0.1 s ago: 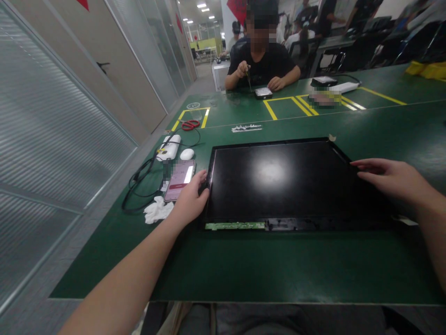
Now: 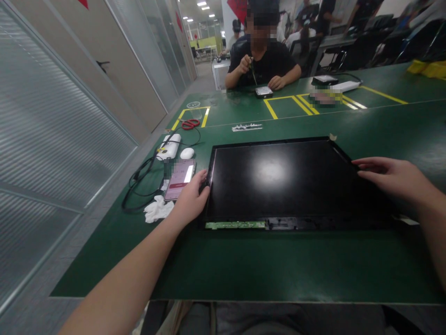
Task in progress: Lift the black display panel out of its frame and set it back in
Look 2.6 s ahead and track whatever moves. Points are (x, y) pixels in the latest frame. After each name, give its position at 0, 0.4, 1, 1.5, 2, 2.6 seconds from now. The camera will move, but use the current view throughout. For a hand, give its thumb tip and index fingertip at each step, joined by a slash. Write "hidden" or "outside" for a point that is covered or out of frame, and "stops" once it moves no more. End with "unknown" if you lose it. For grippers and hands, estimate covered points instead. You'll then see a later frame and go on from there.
left hand: (209, 187)/(209, 171) (210, 190)/(213, 175) (209, 190)/(212, 176) (208, 184)/(200, 162) (210, 182)/(201, 168) (214, 183)/(212, 171)

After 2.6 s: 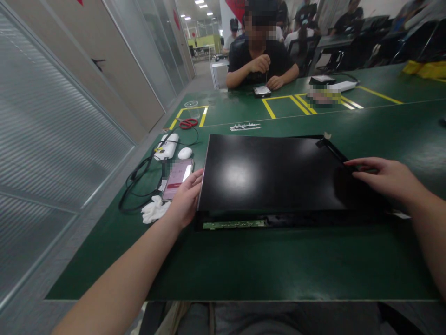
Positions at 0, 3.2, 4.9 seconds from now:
black display panel: (280, 171) (397, 136) hidden
left hand: (212, 183)/(210, 170) (233, 238)/(244, 205) (233, 233)/(243, 207)
right hand: (356, 175)/(349, 165) outside unknown

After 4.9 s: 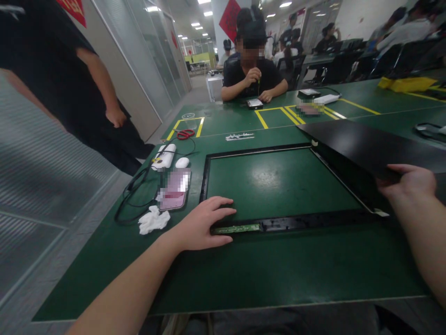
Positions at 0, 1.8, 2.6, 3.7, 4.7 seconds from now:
black display panel: hidden (294, 167) (274, 177) stops
left hand: (230, 241)/(239, 214) (208, 196)/(214, 177) (209, 196)/(209, 172) (213, 197)/(213, 177) (213, 195)/(212, 176)

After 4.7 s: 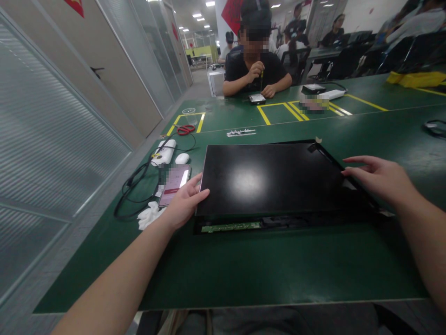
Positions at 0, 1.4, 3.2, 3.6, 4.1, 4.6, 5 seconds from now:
left hand: (213, 192)/(212, 172) (214, 192)/(209, 173) (212, 197)/(210, 181) (212, 199)/(211, 183) (214, 199)/(212, 179) (217, 205)/(219, 190) (218, 207)/(223, 192)

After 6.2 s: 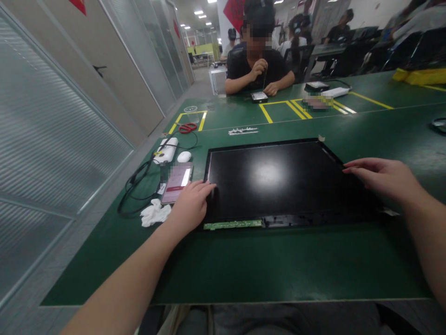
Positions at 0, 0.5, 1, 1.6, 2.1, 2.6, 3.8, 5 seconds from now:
left hand: (202, 199)/(217, 187) (200, 198)/(218, 188) (200, 199)/(218, 192) (200, 198)/(214, 187) (217, 206)/(218, 190) (222, 213)/(229, 200) (215, 197)/(212, 179) (208, 191)/(206, 173)

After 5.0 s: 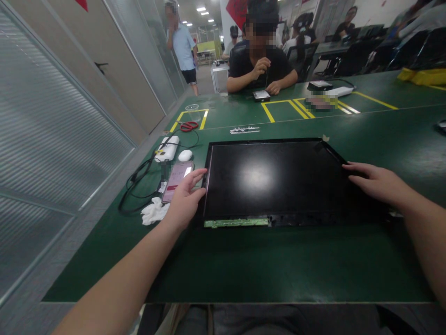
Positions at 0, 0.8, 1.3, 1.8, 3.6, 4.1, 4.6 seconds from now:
black display panel: (283, 177) (282, 174) (282, 173) (283, 175) hidden hidden (397, 141)
left hand: (209, 190)/(207, 172) (210, 186)/(203, 175) (215, 182)/(214, 178) (211, 184)/(214, 184) (200, 175)/(217, 175) (198, 171)/(208, 184) (229, 214)/(239, 200)

